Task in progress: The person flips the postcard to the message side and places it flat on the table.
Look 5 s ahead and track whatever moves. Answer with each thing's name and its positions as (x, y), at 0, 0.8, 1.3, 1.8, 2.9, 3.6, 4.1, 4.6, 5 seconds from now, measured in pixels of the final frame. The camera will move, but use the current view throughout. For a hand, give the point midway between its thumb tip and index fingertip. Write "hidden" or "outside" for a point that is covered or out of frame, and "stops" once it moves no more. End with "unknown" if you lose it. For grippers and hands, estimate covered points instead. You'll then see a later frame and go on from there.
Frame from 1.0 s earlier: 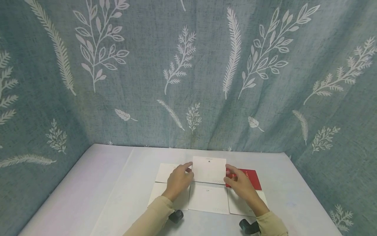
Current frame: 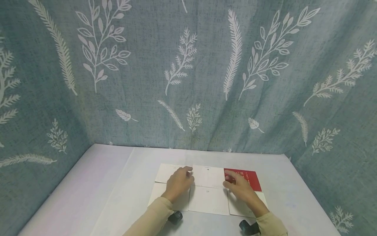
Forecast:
red postcard with white back: (243, 179) (243, 179) (243, 179) (243, 179) (242, 180) (244, 176) (244, 177) (257, 172) (258, 171)
left hand: (187, 172) (196, 174) (207, 177) (215, 178) (222, 187) (222, 186) (222, 187) (219, 179) (210, 174)
right hand: (220, 177) (236, 175) (252, 177) (258, 178) (252, 180) (253, 171) (254, 172) (270, 169) (273, 169)

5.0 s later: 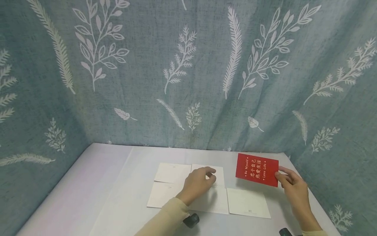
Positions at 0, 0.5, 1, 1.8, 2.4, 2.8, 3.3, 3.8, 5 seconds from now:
red postcard with white back: (257, 170) (235, 175) (223, 175) (216, 179) (216, 178) (215, 178) (216, 180) (217, 179) (221, 179)
left hand: (209, 173) (204, 173) (198, 175) (193, 176) (192, 176) (192, 176) (191, 176) (192, 175) (196, 169)
right hand: (272, 168) (247, 171) (236, 173) (230, 176) (228, 178) (228, 178) (230, 177) (230, 176) (235, 176)

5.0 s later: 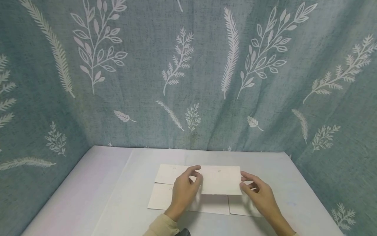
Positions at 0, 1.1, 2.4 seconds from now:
red postcard with white back: (221, 180) (239, 175) (244, 175)
left hand: (195, 170) (213, 166) (221, 167)
right hand: (235, 176) (252, 172) (256, 173)

